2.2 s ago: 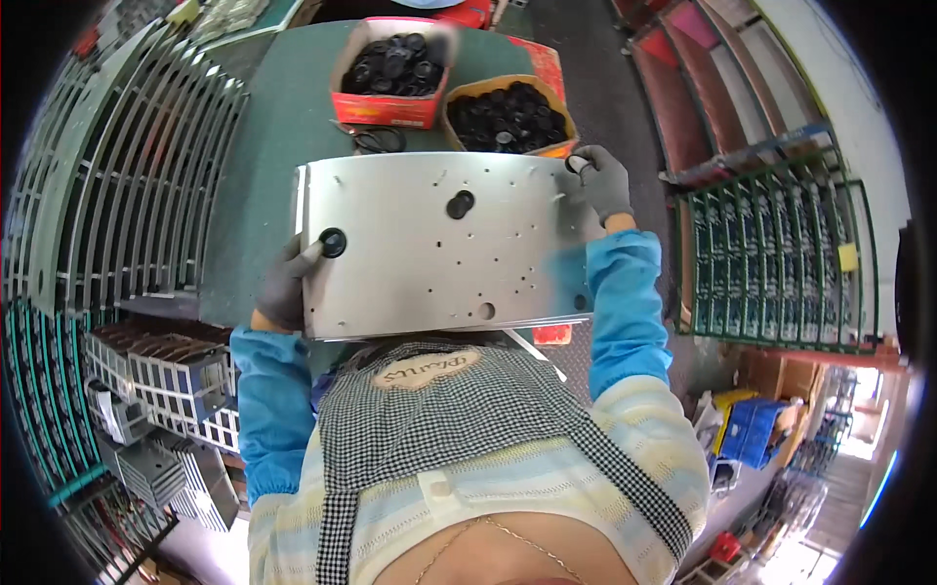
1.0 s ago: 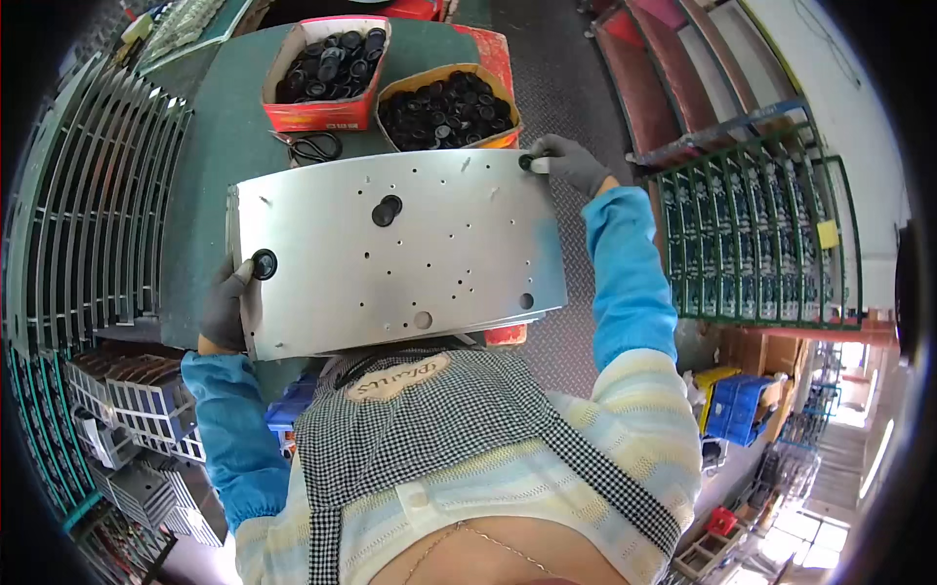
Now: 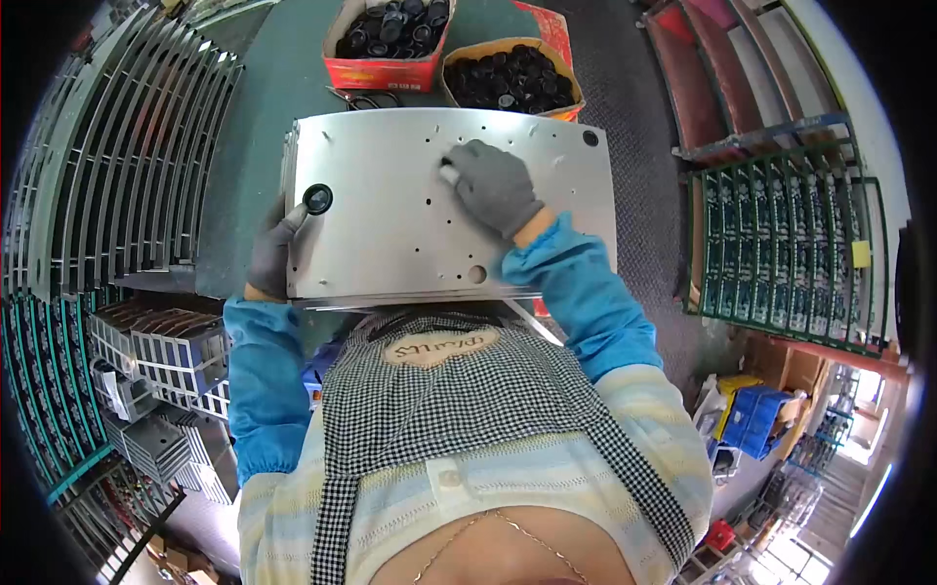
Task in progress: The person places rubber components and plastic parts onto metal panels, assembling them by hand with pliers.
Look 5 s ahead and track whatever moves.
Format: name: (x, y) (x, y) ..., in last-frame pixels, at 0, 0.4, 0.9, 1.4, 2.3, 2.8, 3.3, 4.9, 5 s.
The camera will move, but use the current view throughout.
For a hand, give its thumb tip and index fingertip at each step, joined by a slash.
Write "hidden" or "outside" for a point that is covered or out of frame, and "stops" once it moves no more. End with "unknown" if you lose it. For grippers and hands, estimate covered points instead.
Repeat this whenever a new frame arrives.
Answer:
silver metal panel: (451, 202) (441, 207) (441, 206) (449, 198) (450, 199) (449, 198) (453, 201) (445, 188) (428, 194)
small black rubber grommet: (447, 165) hidden hidden hidden (468, 266) (471, 267) (477, 270) stops
small black rubber grommet: (459, 161) (459, 161) (459, 161) (459, 161) (459, 161) (459, 161) (465, 180) (582, 270) (584, 272)
left hand: (300, 208)/(312, 186) (301, 208)/(313, 188) (302, 205)/(313, 188) (305, 186)/(313, 172) (299, 186)/(306, 173) (298, 185)/(307, 171) (300, 190)/(309, 175) (322, 191)/(314, 182) (318, 189)/(317, 177)
right hand: (453, 178)/(452, 164) (485, 223)/(485, 217) (441, 302)/(433, 293) (433, 303)/(426, 293) (487, 262)/(484, 248) (485, 244)/(481, 238) (475, 171)/(478, 164) (584, 249)/(585, 250) (587, 259)/(590, 251)

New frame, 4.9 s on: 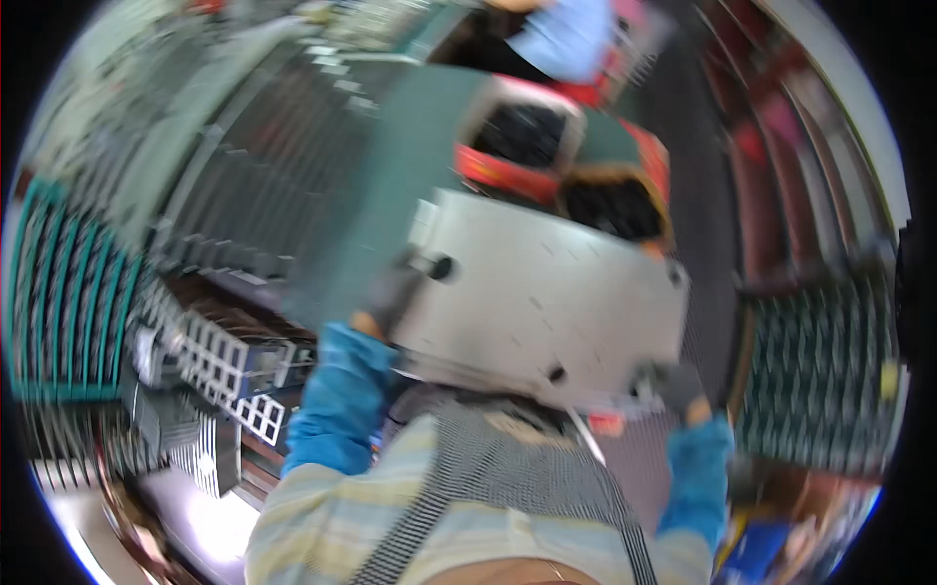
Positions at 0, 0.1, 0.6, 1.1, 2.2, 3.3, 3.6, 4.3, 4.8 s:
silver metal panel: (545, 300) (537, 299) (537, 292) (188, 131) (158, 139) stops
small black rubber grommet: (675, 273) (673, 277) (668, 273) outside hidden hidden hidden hidden hidden
small black rubber grommet: (556, 374) (560, 372) (584, 364) (291, 101) (193, 100) stops
small black rubber grommet: (638, 388) (640, 389) (665, 378) outside hidden hidden hidden hidden hidden
left hand: (424, 266)/(415, 254) (426, 266)/(423, 252) (406, 289)/(430, 256) (104, 287)/(111, 239) (110, 239)/(123, 227) (406, 288)/(404, 286) (416, 288)/(405, 290) (409, 286)/(400, 285) (405, 290)/(401, 294)
right hand: (644, 369)/(643, 369) (643, 378)/(647, 370) (672, 361)/(674, 357) (557, 165)/(545, 136) (536, 258)/(535, 247) (497, 120)/(502, 115) (491, 151)/(499, 139) (496, 131)/(501, 122) (481, 131)/(483, 124)

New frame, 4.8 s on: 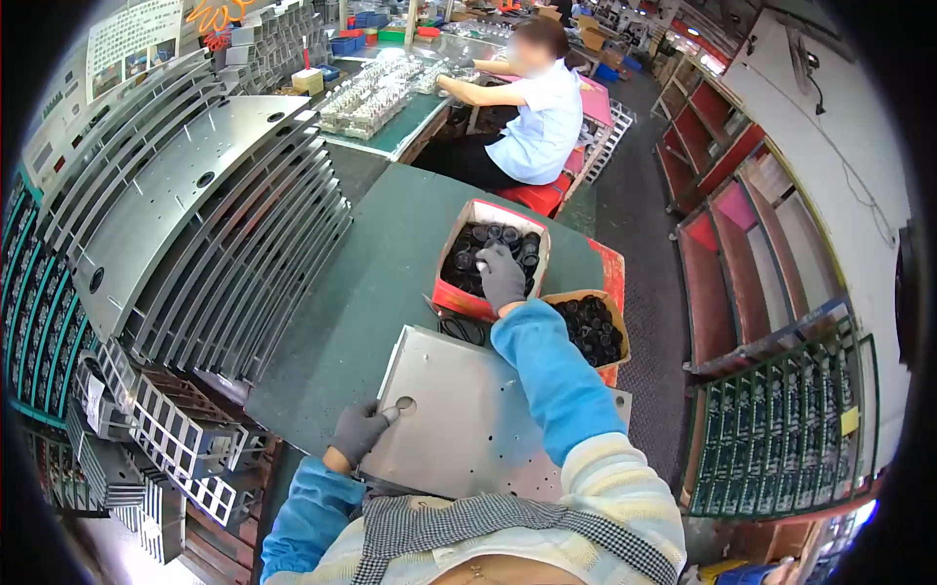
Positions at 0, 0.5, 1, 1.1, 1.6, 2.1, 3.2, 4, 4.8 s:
silver metal panel: (476, 420) (478, 422) (475, 432) (476, 432) (475, 435) (496, 431) (476, 420) (499, 433) (499, 437)
large black rubber grommet: (482, 265) (432, 376) (409, 407) (408, 406) (409, 402) (402, 402) (401, 396) (402, 394) (391, 394)
small black rubber grommet: hidden hidden hidden hidden hidden hidden hidden (518, 411) (615, 399)
left hand: (397, 414)/(388, 413) (400, 399)/(391, 399) (402, 407)/(392, 406) (402, 406)/(392, 402) (399, 407)/(391, 399) (393, 408)/(382, 399) (391, 400)/(382, 400) (392, 400)/(387, 392) (383, 399)/(379, 394)
right hand: (479, 266)/(481, 259) (430, 376)/(432, 361) (411, 399)/(418, 393) (410, 409)/(410, 398) (418, 394)/(413, 380) (400, 394)/(398, 381) (584, 324)/(589, 315) (521, 389)/(519, 374) (623, 398)/(627, 397)

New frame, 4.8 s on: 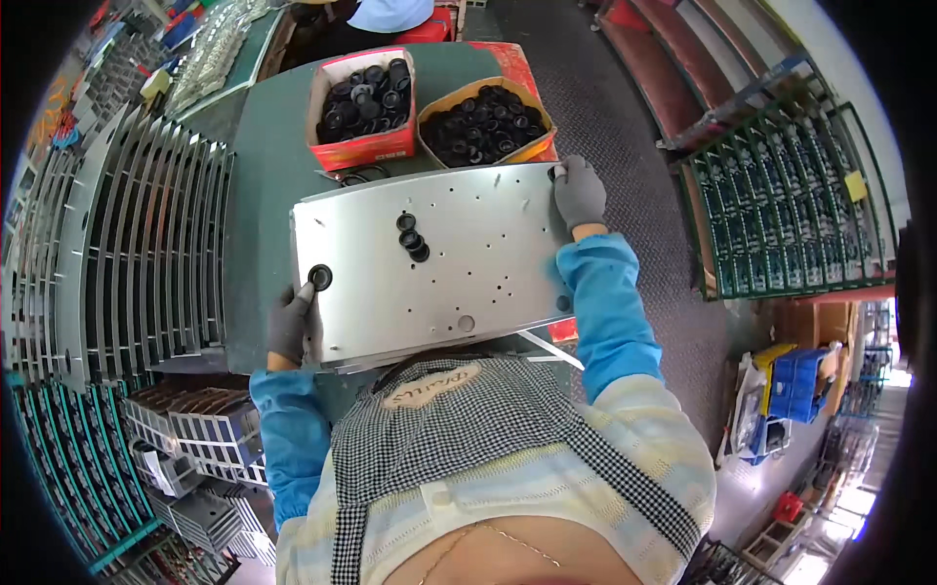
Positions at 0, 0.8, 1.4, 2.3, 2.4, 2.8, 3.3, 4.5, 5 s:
silver metal panel: (436, 263) (449, 259) (451, 256) (451, 258) (449, 257) (452, 257) (445, 254) (407, 259) (427, 251)
large black rubber grommet: (319, 278) (317, 276) (312, 279) (315, 279) (313, 279) (321, 278) (322, 272) (331, 260) (334, 254)
small black rubber grommet: (555, 174) (555, 169) (550, 171) (553, 176) (549, 175) (554, 172) (554, 171) (536, 190) (541, 181)
small black rubber grommet: (410, 238) (410, 238) (410, 238) (410, 238) (410, 238) (410, 238) (410, 238) hidden (546, 233)
left hand: (310, 286)/(312, 284) (305, 286)/(308, 289) (303, 288)/(304, 293) (304, 288)/(307, 295) (301, 288)/(305, 294) (311, 287)/(309, 288) (312, 283)/(314, 289) (324, 269)/(319, 265) (327, 269)/(321, 264)
right hand: (562, 170)/(568, 167) (545, 170)/(560, 164) (551, 171)/(542, 163) (555, 171)/(558, 165) (555, 169)/(557, 162) (557, 171)/(555, 161) (555, 170)/(556, 161) (422, 242)/(423, 226) (549, 228)/(555, 218)

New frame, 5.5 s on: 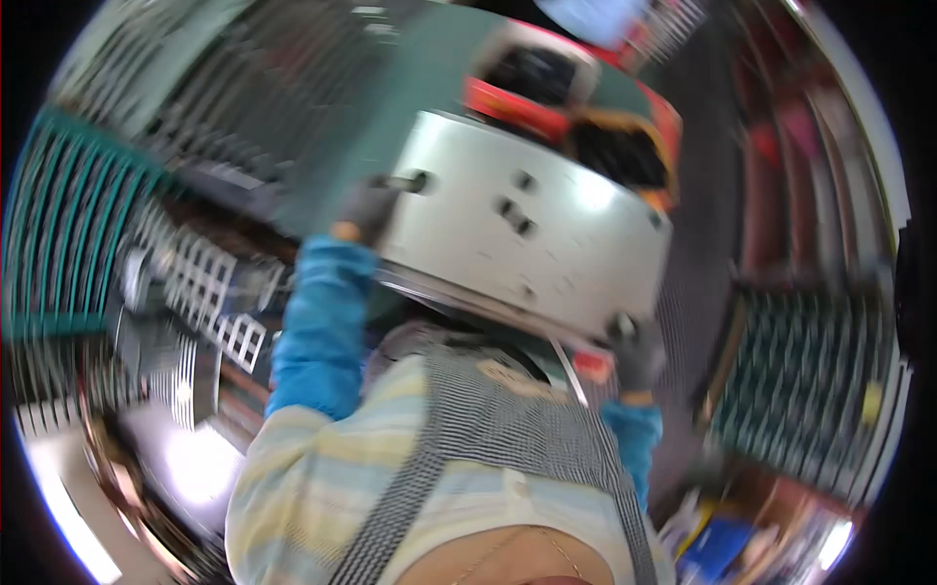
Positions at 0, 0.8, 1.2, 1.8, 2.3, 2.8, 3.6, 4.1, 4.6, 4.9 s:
large black rubber grommet: (420, 181) (409, 178) (412, 178) (417, 178) (414, 180) (397, 181) (397, 178) (396, 184) (421, 178) (430, 184)
small black rubber grommet: (656, 219) (651, 222) (651, 219) (654, 222) (650, 220) (635, 212) (631, 218) (630, 217) (653, 219) (657, 219)
small black rubber grommet: (622, 325) (610, 329) (611, 327) (603, 327) (603, 327) (579, 322) hidden hidden hidden hidden
small black rubber grommet: (524, 227) (524, 227) (524, 227) (524, 227) (520, 290) (517, 291) (511, 292) (517, 292) (522, 293) (528, 294)
small black rubber grommet: (505, 208) (505, 208) (505, 208) (505, 208) (505, 208) (505, 208) (505, 208) (479, 207) (575, 229) hidden
left hand: (408, 183)/(404, 187) (394, 178)/(390, 181) (397, 177)/(393, 180) (402, 178)/(397, 178) (398, 180)/(393, 181) (389, 180)/(387, 188) (383, 177)/(381, 185) (391, 182)/(384, 190) (405, 187)/(411, 188) (412, 200)/(407, 202)
right hand: (622, 333)/(624, 326) (611, 328)/(619, 329) (616, 328)/(622, 318) (587, 281)/(591, 273) (527, 290)/(535, 283) (520, 293)/(525, 286) (518, 280)/(518, 269) (478, 224)/(487, 208) (575, 229)/(575, 213) (523, 198)/(526, 179)

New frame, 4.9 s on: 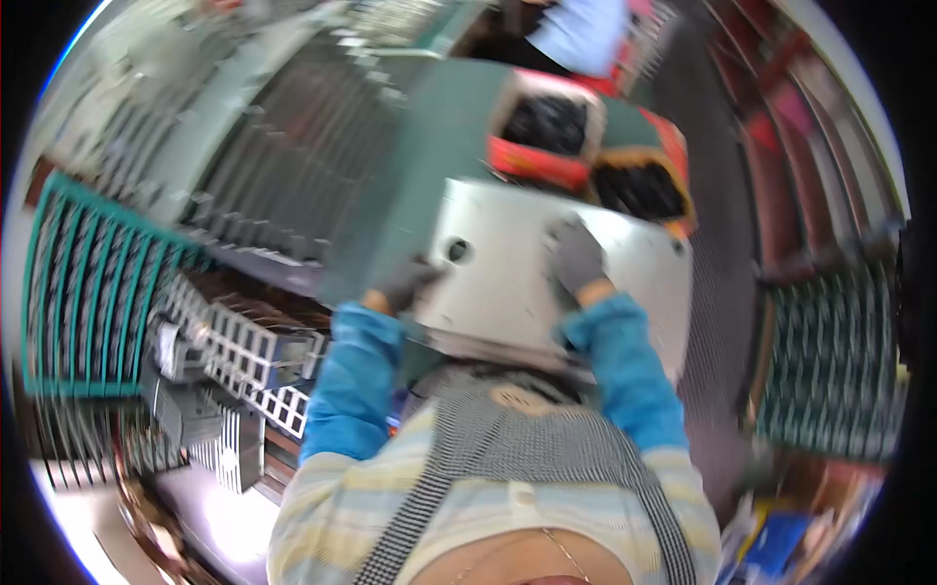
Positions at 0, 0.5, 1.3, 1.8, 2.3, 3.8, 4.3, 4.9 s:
silver metal panel: (553, 278) (554, 269) (648, 2) (281, 94) (193, 98) (193, 106) stops
silver metal panel: hidden hidden (528, 289) (528, 289) (528, 289) (553, 271) (585, 218) (559, 286)
large black rubber grommet: (458, 252) (471, 229) (432, 93) outside hidden hidden hidden hidden
small black rubber grommet: hidden (655, 365) (343, 264) (108, 186) hidden hidden hidden hidden
small black rubber grommet: (572, 344) (592, 349) hidden hidden hidden hidden hidden hidden
left hand: (444, 270)/(439, 271) (462, 255)/(476, 231) (270, 170)/(375, 110) (185, 237)/(202, 202) (128, 202)/(136, 190) (435, 259)/(432, 238) (469, 218)/(476, 209) (485, 262)/(487, 263)
right hand: (549, 250)/(549, 231) (594, 396)/(584, 391) (654, 180)/(647, 143) (384, 83)/(391, 42) (544, 153)/(552, 140) (562, 356)/(557, 345) (694, 243)/(688, 208) (589, 224)/(579, 210)

